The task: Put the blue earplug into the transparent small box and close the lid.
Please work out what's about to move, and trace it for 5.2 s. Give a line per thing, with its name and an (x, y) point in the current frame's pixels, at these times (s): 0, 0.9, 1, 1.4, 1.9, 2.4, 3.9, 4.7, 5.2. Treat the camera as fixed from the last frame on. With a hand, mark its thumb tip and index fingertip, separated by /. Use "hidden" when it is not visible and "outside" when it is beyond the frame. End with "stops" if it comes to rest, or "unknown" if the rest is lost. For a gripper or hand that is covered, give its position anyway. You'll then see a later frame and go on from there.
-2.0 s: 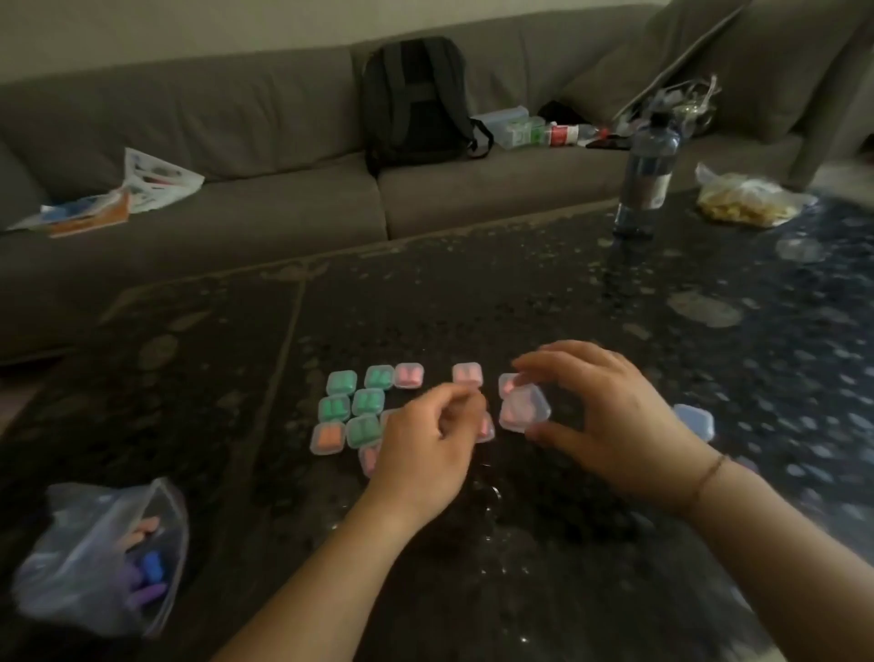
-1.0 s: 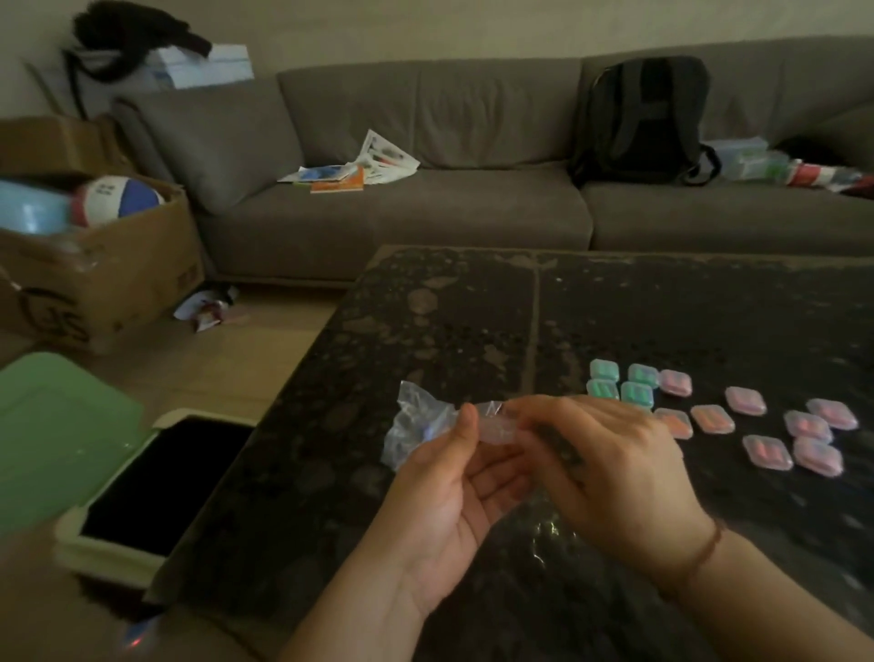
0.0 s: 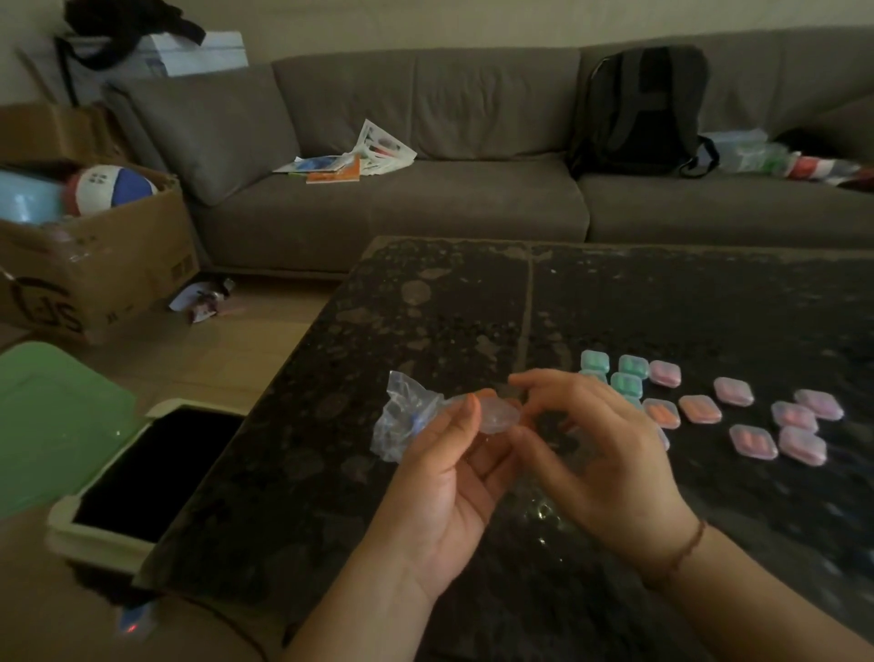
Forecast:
small transparent box: (497, 415) (506, 430) (527, 438) (417, 385) (367, 387) (361, 386) (399, 398) (428, 404) (502, 441)
peach earplug: (443, 424) (443, 424) (443, 424) hidden hidden hidden (405, 414) (432, 420) (497, 448)
peach earplug: (439, 430) (439, 430) (439, 430) (439, 430) (439, 430) (439, 430) (439, 430) (533, 410) (509, 447)
left hand: (478, 399)/(507, 399) (506, 427)/(530, 431) (536, 451)/(553, 446) (425, 392)/(434, 378) (348, 373)/(377, 382) (343, 371)/(374, 382) (384, 384)/(412, 391) (412, 387)/(447, 395) (482, 404)/(521, 416)
right hand: (512, 430)/(513, 403) (515, 422)/(521, 420) (531, 406)/(536, 406) (513, 429)/(503, 416) (440, 432)/(432, 415) (427, 421)/(440, 413) (494, 432)/(488, 424) (536, 423)/(536, 411) (514, 432)/(498, 422)

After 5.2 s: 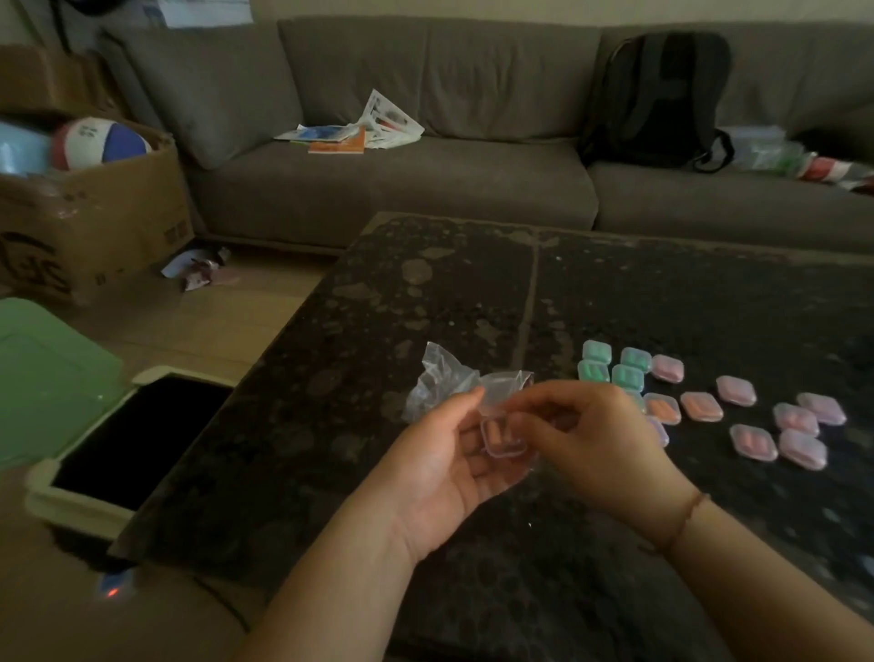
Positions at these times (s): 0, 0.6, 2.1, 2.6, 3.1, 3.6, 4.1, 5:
small transparent box: (500, 427) (529, 423) (715, 454) stops
small transparent box: hidden hidden outside (739, 435) (626, 393) (544, 390) (423, 394) (498, 450)
peach earplug: (493, 434) hidden hidden hidden hidden hidden (705, 453) (705, 453)
peach earplug: (508, 434) hidden hidden hidden hidden hidden (717, 455) (717, 455)
purple earplug: (444, 454) (444, 454) (444, 454) (444, 454) (462, 453) (481, 451) (500, 450) (503, 448)
left hand: (481, 388)/(521, 403) (523, 416)/(551, 406) (741, 499)/(742, 462) (720, 410)/(753, 427) (616, 389)/(628, 384) (541, 396)/(554, 377) (419, 384)/(435, 363) (498, 400)/(536, 428)
right hand: (514, 419)/(498, 408) (540, 403)/(523, 394) outside (750, 445)/(727, 370) (642, 398)/(640, 396) (588, 379)/(579, 371) (486, 452)/(487, 431) (508, 439)/(490, 430)

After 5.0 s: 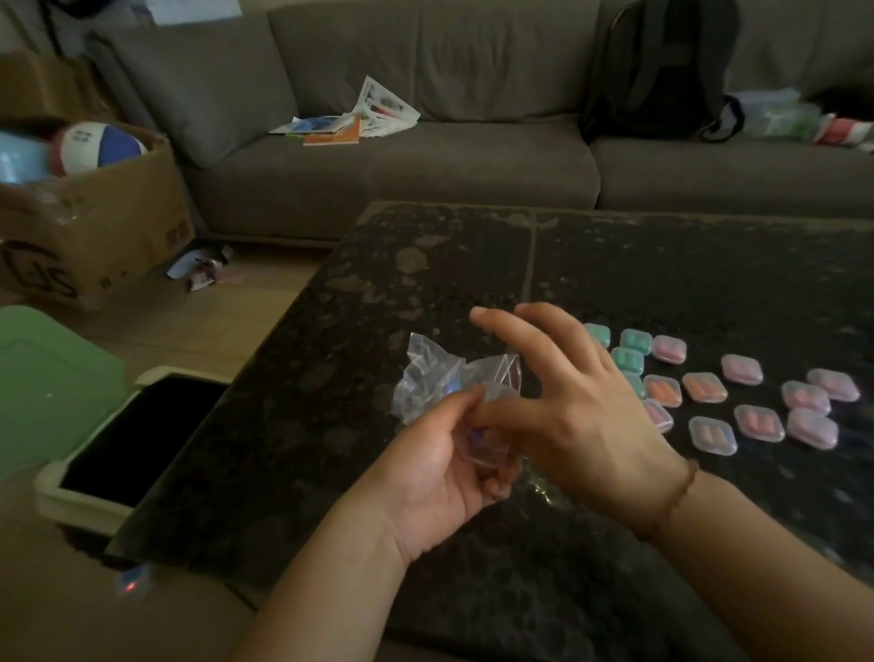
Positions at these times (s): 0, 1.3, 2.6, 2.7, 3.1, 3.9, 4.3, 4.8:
small transparent box: (485, 440) (416, 388) (481, 398) (494, 397) (592, 387) outside stops
small transparent box: outside outside outside outside outside outside outside (678, 372)
purple earplug: (475, 440) (408, 405) hidden hidden hidden outside outside outside
purple earplug: hidden hidden (488, 410) (501, 408) hidden hidden outside outside
left hand: (485, 388)/(522, 416) (400, 358)/(440, 366) (491, 393)/(472, 339) (504, 388)/(488, 330) (617, 374)/(641, 346) outside outside (665, 350)/(720, 363)
right hand: (494, 429)/(476, 419) (483, 411)/(473, 398) (497, 433)/(483, 394) (506, 430)/(495, 394) (605, 398)/(595, 364) outside outside (703, 394)/(700, 356)

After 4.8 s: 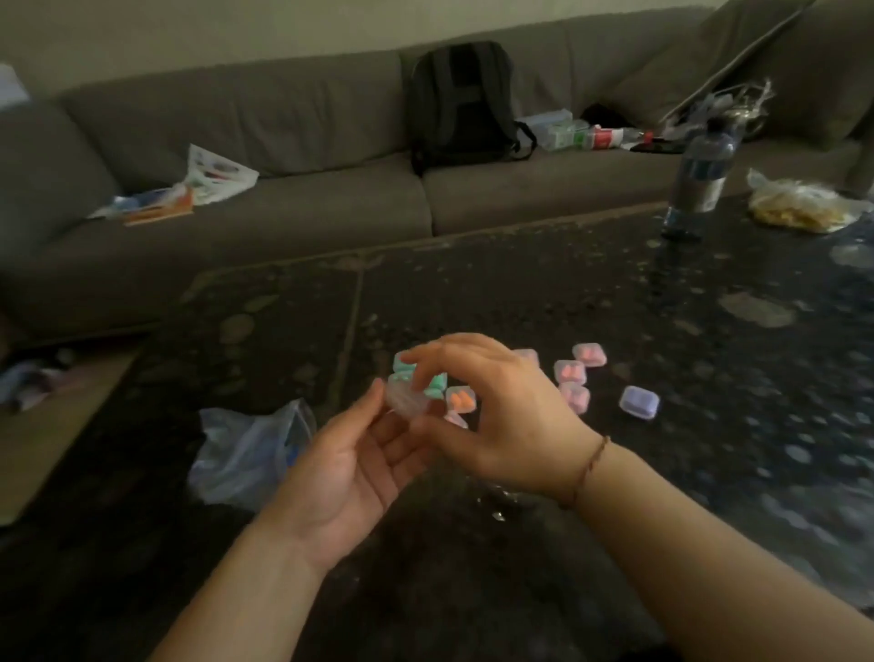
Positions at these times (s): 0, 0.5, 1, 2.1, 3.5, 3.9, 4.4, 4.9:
small transparent box: (407, 396) (282, 414) (268, 443) (165, 473) (155, 481) (127, 487) (153, 478) (148, 469)
blue earplug: hidden hidden hidden (288, 472) (155, 497) (121, 505) (149, 498) (139, 490)
blue earplug: (257, 453) (257, 453) (257, 453) (257, 453) (257, 453) (257, 453) (240, 452) (214, 450)
left hand: (383, 382)/(430, 380) (262, 410)/(294, 397) (250, 454)/(275, 435) (171, 453)/(193, 444) (143, 443)/(204, 443) (87, 469)/(146, 446) (124, 455)/(176, 440) (130, 443)/(182, 423)
right hand: (412, 414)/(410, 379) (277, 415)/(288, 399) (260, 429)/(281, 425) (284, 469)/(283, 432) (266, 420)/(256, 410) (270, 466)/(264, 458) (253, 455)/(261, 441) (218, 484)/(213, 453)

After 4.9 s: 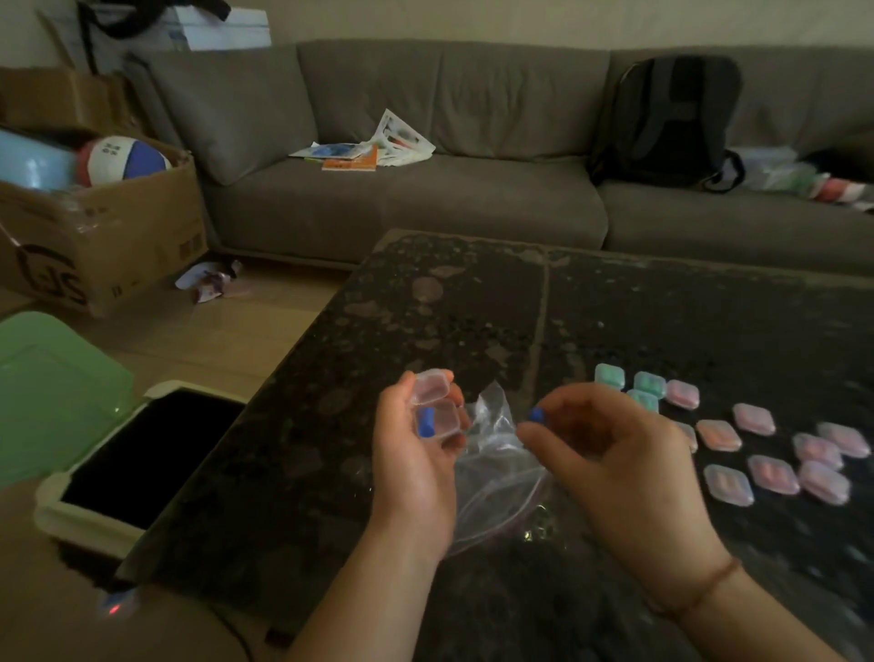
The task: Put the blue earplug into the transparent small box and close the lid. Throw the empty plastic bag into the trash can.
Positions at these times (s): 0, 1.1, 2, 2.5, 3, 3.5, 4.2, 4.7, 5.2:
small transparent box: (434, 405) (510, 427) (595, 460) (603, 461) hidden hidden hidden hidden hidden
clear plastic zip bag: (494, 474) (494, 474) (507, 489) (536, 440) (519, 392) (527, 462) (537, 540) (527, 553) (535, 555)
blue earplug: (426, 422) (503, 425) (589, 459) (597, 460) hidden hidden hidden hidden hidden
blue earplug: (537, 415) (517, 427) (600, 460) (609, 461) hidden hidden hidden hidden hidden
left hand: (420, 375)/(456, 371) (519, 414)/(541, 386) (476, 406)/(464, 400) (464, 372)/(469, 401) (434, 354)/(460, 376) (449, 336)/(458, 350) (539, 413)/(553, 425) (542, 431)/(552, 444) (540, 434)/(551, 448)
right hand: (519, 446)/(532, 417) (525, 419)/(523, 402) (603, 450)/(608, 448) (609, 414)/(608, 397) (562, 413)/(550, 419) (584, 429)/(574, 434) (561, 432)/(547, 431) (548, 446)/(542, 452) (548, 451)/(540, 454)

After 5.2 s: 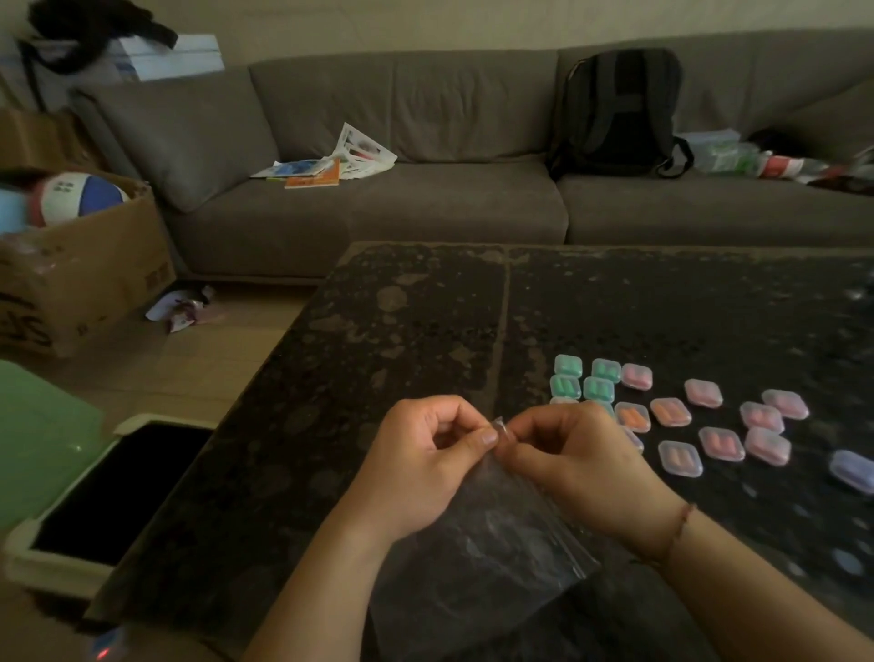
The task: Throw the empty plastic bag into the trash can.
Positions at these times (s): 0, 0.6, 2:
clear plastic zip bag: (481, 546) (457, 542) (374, 474)
left hand: (489, 430)/(499, 442) (460, 406)/(466, 429) (310, 432)/(282, 388)
right hand: (494, 445)/(486, 449) (474, 443)/(470, 467) (424, 459)/(444, 377)

